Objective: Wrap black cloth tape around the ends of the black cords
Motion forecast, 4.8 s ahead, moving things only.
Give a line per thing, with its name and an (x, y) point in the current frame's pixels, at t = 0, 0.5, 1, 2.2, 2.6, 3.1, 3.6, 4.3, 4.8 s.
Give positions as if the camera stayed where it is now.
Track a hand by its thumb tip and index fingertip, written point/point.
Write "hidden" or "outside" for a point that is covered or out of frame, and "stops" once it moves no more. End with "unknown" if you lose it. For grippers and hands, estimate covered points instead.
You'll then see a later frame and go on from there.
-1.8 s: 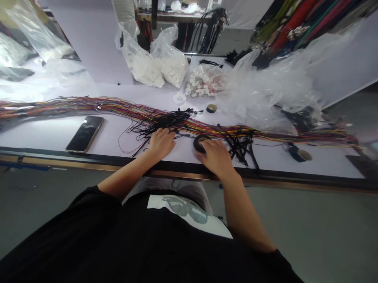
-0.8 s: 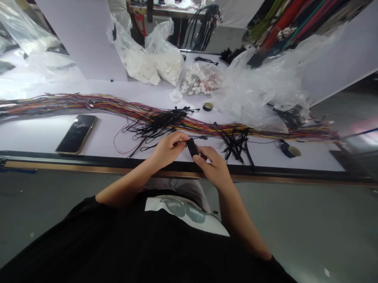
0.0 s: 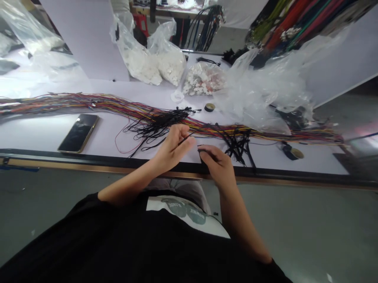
large black cloth tape roll: (202, 156) (201, 149) (202, 148) (200, 139) (187, 137) (193, 144) (185, 140) (189, 138) (194, 155)
black cord with connector: (189, 137) (197, 145) (199, 147) (199, 149) (198, 151) (198, 151) (201, 151) (204, 150) (203, 154)
left hand: (192, 139)/(188, 134) (190, 146)/(196, 145) (196, 146)/(195, 152) (194, 150)/(194, 151) (203, 144)/(194, 149) (193, 150)/(190, 152) (198, 143)/(190, 148) (194, 150)/(187, 145) (192, 187)/(190, 163)
right hand: (202, 151)/(197, 148) (197, 149)/(201, 147) (199, 149)/(198, 145) (200, 149)/(201, 147) (197, 148)/(199, 151) (199, 149)/(201, 152) (199, 147)/(203, 150) (197, 149)/(199, 153) (199, 150)/(202, 155)

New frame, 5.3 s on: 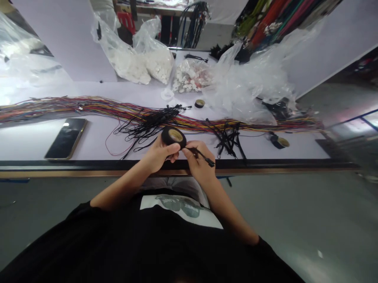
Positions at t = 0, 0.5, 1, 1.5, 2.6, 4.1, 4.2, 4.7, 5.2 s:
large black cloth tape roll: (174, 139) (185, 147) (183, 139) (186, 173) (177, 138) (182, 163) (186, 165) (181, 135) (176, 143)
black cord with connector: (193, 150) (195, 151) (198, 151) (209, 147) (202, 151) (211, 147) (210, 147) (210, 150) (210, 154)
left hand: (183, 147)/(177, 143) (185, 161)/(180, 152) (183, 134)/(186, 145) (182, 200)/(189, 158) (179, 137)/(186, 151) (188, 186)/(188, 151) (188, 175)/(187, 155) (185, 149)/(181, 148) (185, 141)/(183, 150)
right hand: (184, 149)/(184, 151) (187, 149)/(189, 152) (187, 150)/(190, 151) (195, 145)/(202, 151) (186, 149)/(188, 152) (193, 142)/(196, 149) (192, 145)/(194, 150) (188, 145)/(188, 148) (186, 151)/(188, 156)

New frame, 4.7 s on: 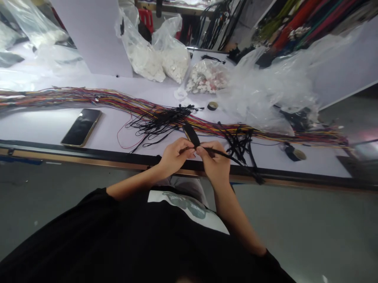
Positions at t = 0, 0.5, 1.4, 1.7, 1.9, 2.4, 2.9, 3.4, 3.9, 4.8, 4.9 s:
large black cloth tape roll: (192, 136) (187, 143) (192, 144) (195, 155) (197, 154) (193, 152) (193, 150) (195, 149) (192, 138) hidden hidden
black cord with connector: (221, 153) (221, 158) (217, 152) (207, 138) (207, 132) (194, 128) (183, 133) (174, 138) (170, 135) (177, 130) (176, 129)
left hand: (195, 150)/(190, 148) (196, 142)/(193, 151) (194, 152)/(193, 151) (192, 145)/(189, 150) (189, 146)/(185, 152) (187, 150)/(189, 148) (185, 157)/(181, 163) (180, 155)/(179, 160) (179, 148)/(177, 151) (177, 145)/(175, 146) (176, 143)/(176, 144)
right hand: (198, 146)/(198, 149) (196, 152)/(197, 157) (195, 149)/(200, 154) (191, 149)/(192, 149) (189, 152)/(188, 143) (188, 152)/(186, 143) (189, 156)/(181, 147) (185, 154)/(179, 143) (183, 146)/(174, 139) (180, 142)/(181, 146) (178, 140)/(180, 143)

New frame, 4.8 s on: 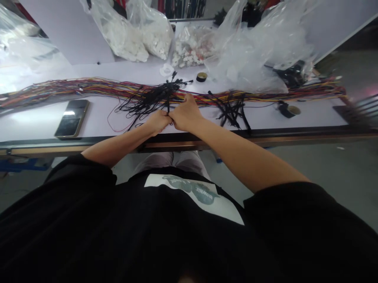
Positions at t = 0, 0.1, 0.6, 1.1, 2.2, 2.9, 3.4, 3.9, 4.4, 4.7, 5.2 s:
large black cloth tape roll: hidden hidden hidden hidden (197, 114) (188, 118) (187, 120) (191, 119) (185, 102) (194, 134) (188, 109)
black cord with connector: (168, 105) (166, 105) (169, 113) (178, 111) (224, 108) hidden hidden hidden hidden hidden hidden
black cord with connector: hidden hidden hidden hidden (164, 113) (178, 111) (180, 112) (186, 115) (186, 120) (190, 120) (190, 121)
left hand: (171, 122)/(169, 122) (170, 120)/(170, 120) (176, 136)/(175, 139) (178, 138)/(177, 142) (159, 116)/(158, 120) (172, 114)/(175, 112) (175, 117)/(179, 116) (184, 117)/(180, 123) (188, 121)/(184, 123) (189, 120)/(187, 122) (188, 122)/(185, 118)
right hand: (173, 117)/(175, 122) (170, 116)/(174, 120) (207, 106)/(208, 106) (180, 124)/(177, 118) (225, 111)/(223, 106) (190, 123)/(185, 122) (185, 125)/(183, 124) (185, 125)/(187, 108) (187, 124)/(186, 114) (195, 116)/(194, 116) (193, 115)/(194, 117)

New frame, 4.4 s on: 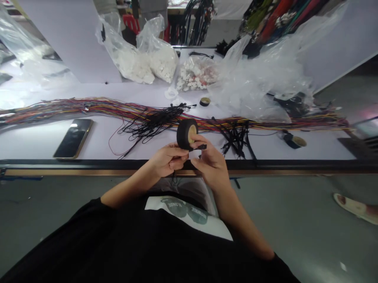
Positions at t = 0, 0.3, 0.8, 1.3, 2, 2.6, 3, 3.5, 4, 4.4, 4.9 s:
large black cloth tape roll: (187, 134) (196, 169) (190, 138) (174, 150) (186, 136) (176, 161) (182, 141) (178, 145) (175, 168) (183, 138) (175, 140)
black cord with connector: (188, 153) (192, 153) (192, 151) (193, 150) (195, 149) (197, 149) (195, 150) (196, 157) (198, 152) stops
left hand: (190, 154)/(185, 153) (191, 155)/(189, 154) (190, 153)/(187, 148) (187, 170)/(184, 149) (190, 150)/(181, 133) (183, 187)/(186, 151) (186, 151)/(185, 151) (183, 140)/(186, 151) (179, 192)/(184, 156) (182, 150)/(176, 147) (182, 141)/(182, 148)
right hand: (189, 156)/(188, 149) (198, 149)/(197, 148) (195, 145)/(196, 147) (198, 144)/(197, 150) (193, 146)/(195, 149) (197, 142)/(201, 148) (194, 147)/(197, 153) (187, 151)/(191, 155) (190, 146)/(193, 153) (188, 149)/(191, 153) (188, 150)/(190, 151)

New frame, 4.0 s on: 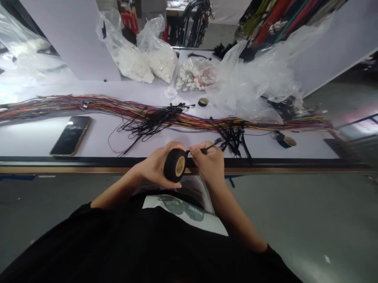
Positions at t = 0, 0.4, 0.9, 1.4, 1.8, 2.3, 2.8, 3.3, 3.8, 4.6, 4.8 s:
large black cloth tape roll: (175, 165) (183, 136) (176, 138) (192, 161) (186, 148) (176, 142) (189, 158) (185, 140) (176, 139) (183, 143) (186, 140)
black cord with connector: (197, 150) (197, 151) (199, 149) (203, 149) (206, 147) (205, 155) (211, 155) (209, 154) (217, 152) (216, 150) (217, 154)
left hand: (179, 188)/(184, 154) (182, 148)/(176, 145) (184, 138)/(182, 146) (188, 157)/(187, 155) (183, 149)/(183, 151) (184, 141)/(185, 145) (192, 176)/(188, 154) (186, 153)/(184, 152) (188, 150)/(186, 148) (186, 152)/(184, 156) (187, 150)/(185, 152)

